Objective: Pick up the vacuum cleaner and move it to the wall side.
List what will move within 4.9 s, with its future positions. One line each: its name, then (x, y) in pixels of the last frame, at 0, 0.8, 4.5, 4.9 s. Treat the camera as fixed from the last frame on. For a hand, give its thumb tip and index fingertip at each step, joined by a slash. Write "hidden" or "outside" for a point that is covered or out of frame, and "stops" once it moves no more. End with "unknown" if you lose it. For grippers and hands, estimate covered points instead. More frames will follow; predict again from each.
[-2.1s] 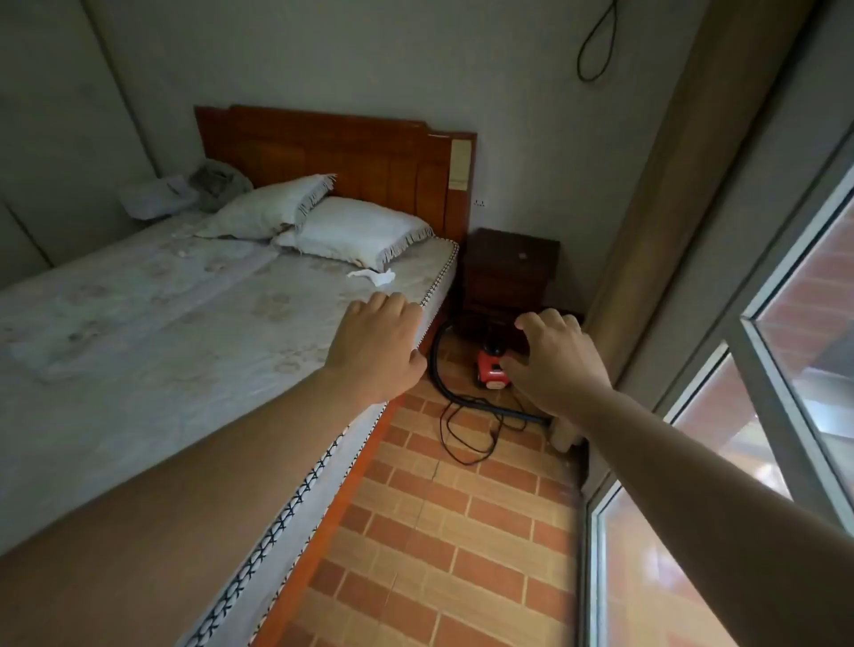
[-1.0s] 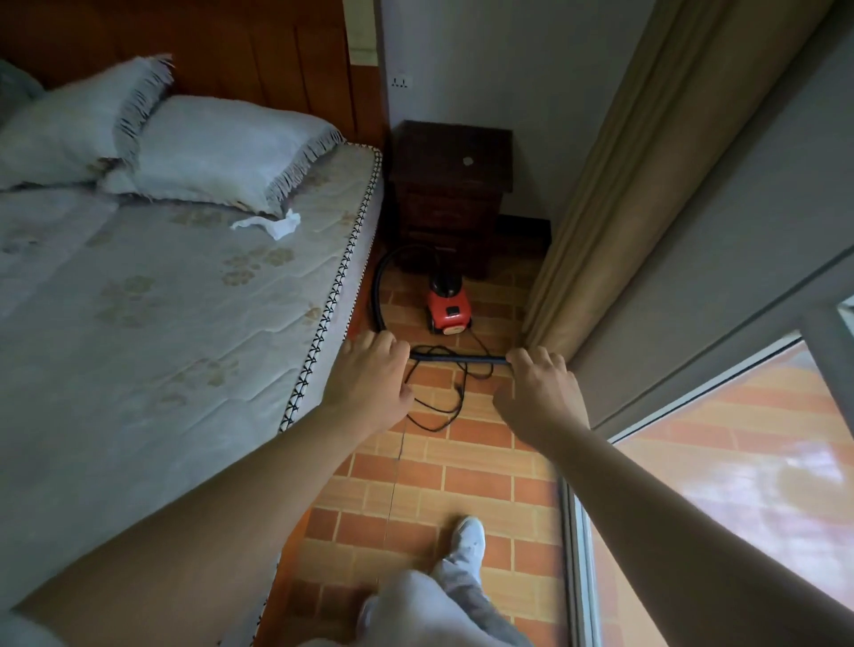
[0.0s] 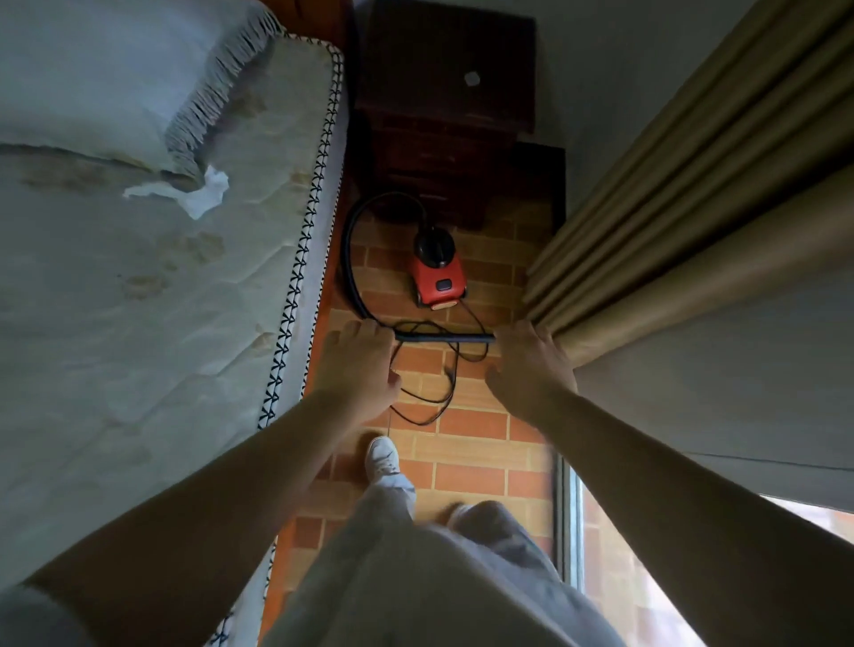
black vacuum hose and wand: (407, 336) (407, 336) (401, 240) (400, 243)
left hand: (397, 369)/(388, 340) (447, 302)/(435, 278) (398, 251)/(389, 249) (397, 254)/(388, 250)
right hand: (489, 364)/(495, 335) (495, 286)/(495, 269) unknown

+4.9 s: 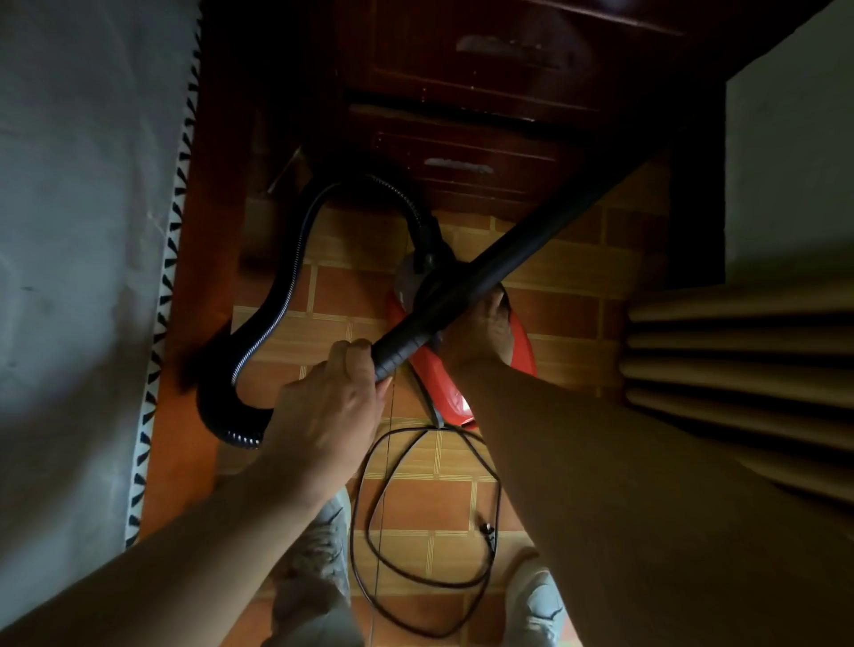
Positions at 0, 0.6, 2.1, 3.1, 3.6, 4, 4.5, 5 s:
left hand: (387, 380)/(359, 365) (397, 397)/(369, 384) unknown

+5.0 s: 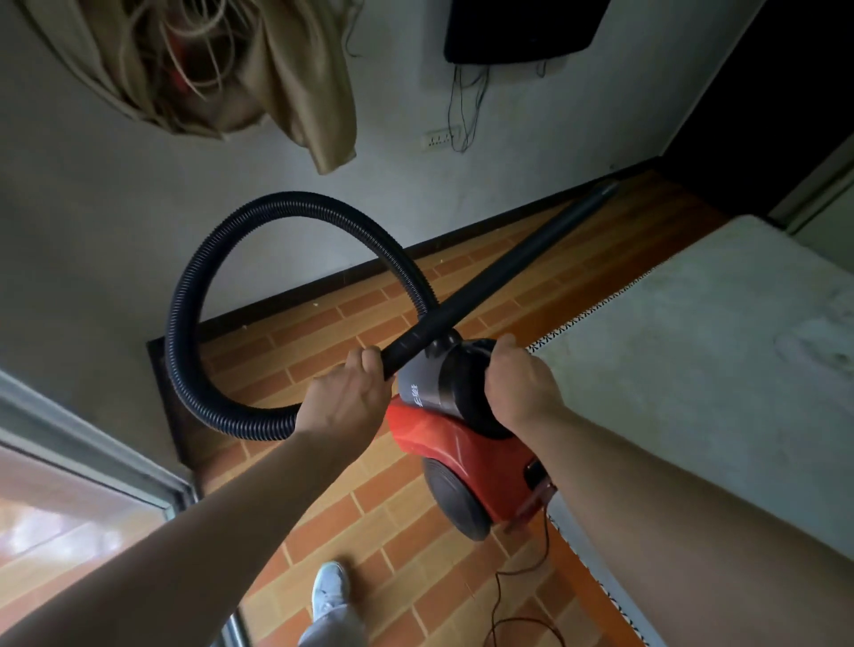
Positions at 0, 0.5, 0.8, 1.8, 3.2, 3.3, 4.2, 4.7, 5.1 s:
red canister vacuum cleaner: (470, 430) (402, 319) (413, 285) (473, 215) (536, 157) (541, 155) (595, 135) (596, 125) (589, 121)
black vacuum hose and wand: (400, 351) (348, 263) (369, 228) (477, 154) (529, 126) (535, 124) (581, 109) (579, 102) (573, 100)
black power cord: (514, 587) (445, 458) (443, 399) (441, 276) (544, 192) (550, 190) (595, 167) (614, 158) (612, 152)
left hand: (385, 373)/(370, 363) (334, 281)/(322, 272) (352, 248)/(345, 236) (468, 159)/(464, 152) (523, 128)/(517, 130) (530, 125)/(522, 129) (576, 112)/(570, 113) (576, 107)/(569, 105) (571, 105)/(563, 101)
right hand: (495, 358)/(501, 354) (428, 265)/(435, 261) (427, 232)/(433, 229) (495, 179)/(502, 176) (553, 136)/(558, 136) (558, 135)/(563, 134) (599, 111)/(596, 116) (587, 106)/(586, 110) (574, 106)/(578, 108)

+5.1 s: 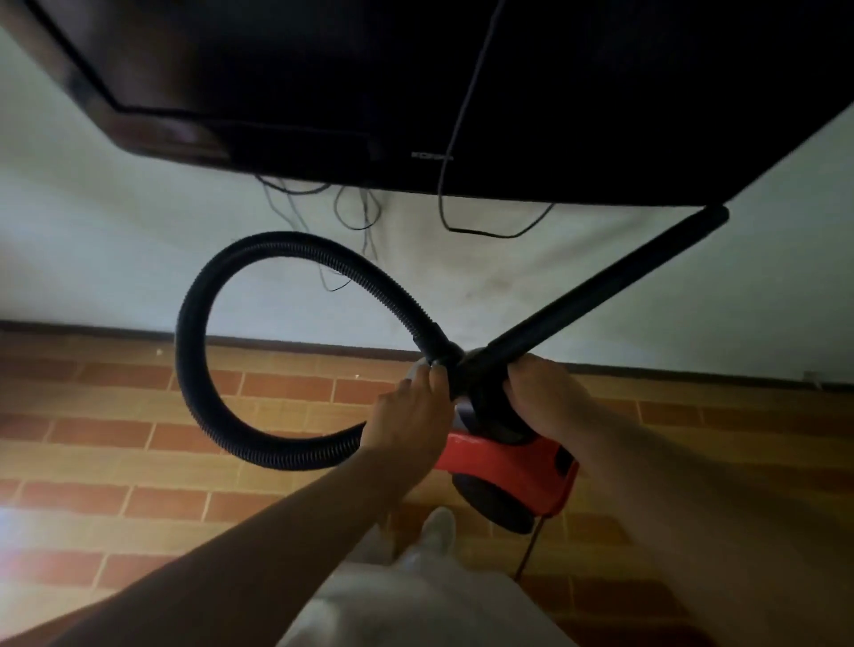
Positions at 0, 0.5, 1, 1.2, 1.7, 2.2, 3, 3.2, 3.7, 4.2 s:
red canister vacuum cleaner: (503, 444) (470, 454) (415, 464) (396, 459) (369, 464) (367, 474) (363, 478) (361, 480) (361, 476) (367, 463)
black vacuum hose and wand: (467, 374) (422, 395) (344, 436) (327, 441) (315, 475) (314, 481) (323, 479) stops
black power cord: (528, 550) (494, 550) (419, 536) (403, 526) (398, 495) (397, 497) (394, 504) (396, 511) (398, 502) (399, 485)
left hand: (440, 392)/(438, 361) (405, 417)/(397, 395) (330, 457)/(322, 446) (317, 458)/(309, 454) (311, 490)/(302, 490) (312, 492)/(304, 493) (320, 489)/(313, 491) (322, 488)/(315, 491) stops
right hand: (504, 373)/(509, 384) (459, 395)/(464, 394) (410, 419)/(410, 403) (390, 428)/(389, 410) (365, 435)/(365, 433) (360, 447)/(359, 444) (361, 454)/(361, 451) (358, 457)/(359, 454) (351, 460)/(353, 457) (353, 452)/(355, 447)

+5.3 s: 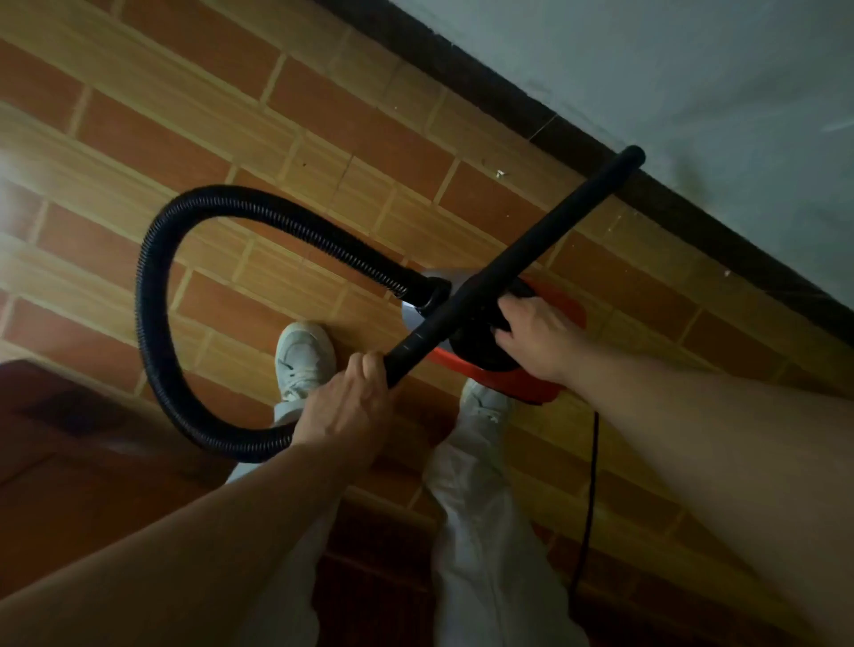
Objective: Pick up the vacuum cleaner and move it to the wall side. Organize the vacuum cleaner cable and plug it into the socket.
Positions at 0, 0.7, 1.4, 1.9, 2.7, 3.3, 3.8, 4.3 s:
red canister vacuum cleaner: (491, 334) (489, 305) (487, 287) stops
black vacuum hose and wand: (406, 356) (400, 308) (381, 297) (376, 373) (333, 445) (324, 454) (238, 522) (202, 485)
black power cord: (591, 494) (499, 466) (466, 512) (466, 512) (376, 589) (352, 558) outside outside
left hand: (400, 376)/(381, 361) (394, 334)/(375, 319) (364, 318)/(350, 298) (343, 384)/(341, 358) (293, 446)/(313, 415) (291, 457)/(315, 424) (192, 519)/(227, 481) (155, 482)/(192, 442)
right hand: (492, 327)/(497, 319) (479, 305)/(481, 296) (471, 365)/(520, 337) (377, 520)/(421, 525) (278, 598)/(294, 596) (309, 510)/(305, 499) (146, 622)/(158, 587) outside

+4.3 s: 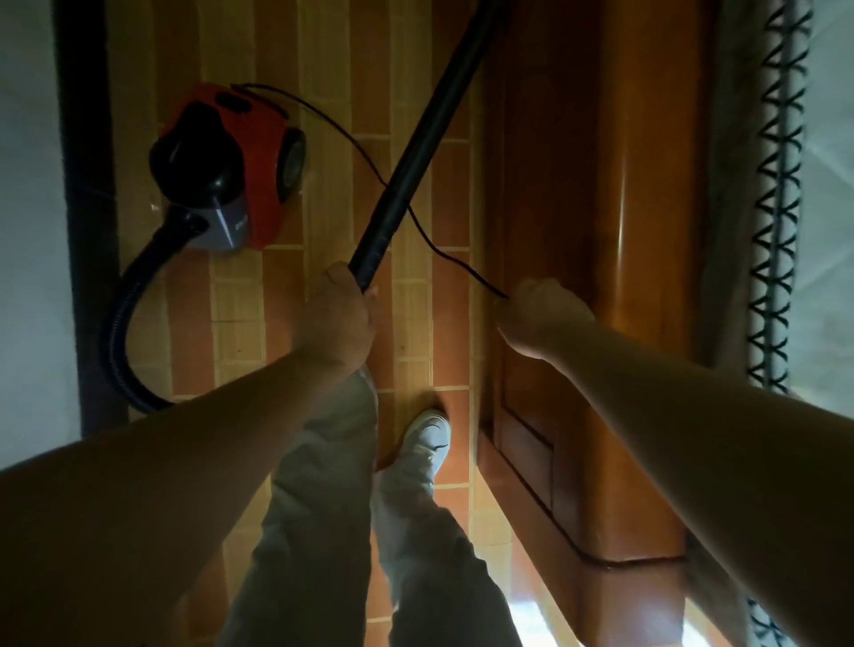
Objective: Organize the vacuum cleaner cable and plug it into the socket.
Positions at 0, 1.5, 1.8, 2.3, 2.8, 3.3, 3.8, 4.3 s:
black vacuum hose and wand: (367, 257) (370, 270) (362, 272) (334, 260) (328, 262) (323, 254) (327, 258) (371, 325)
black power cord: (434, 248) (372, 310) (351, 296) (305, 283) (329, 252) (288, 275) (311, 310) (366, 414)
left hand: (372, 283)/(349, 279) (378, 299)/(348, 287) (371, 308)/(341, 289) (338, 293)/(312, 287) (336, 318)/(306, 286) (337, 301)/(302, 278) (332, 295)/(301, 286) (381, 380)/(342, 342)
right hand: (503, 299)/(514, 320) (441, 380)/(452, 427) (372, 330)/(372, 370) (340, 332)/(346, 363) (329, 286)/(321, 301) (350, 313)/(362, 361) (383, 369)/(409, 414) (422, 398)/(442, 452)

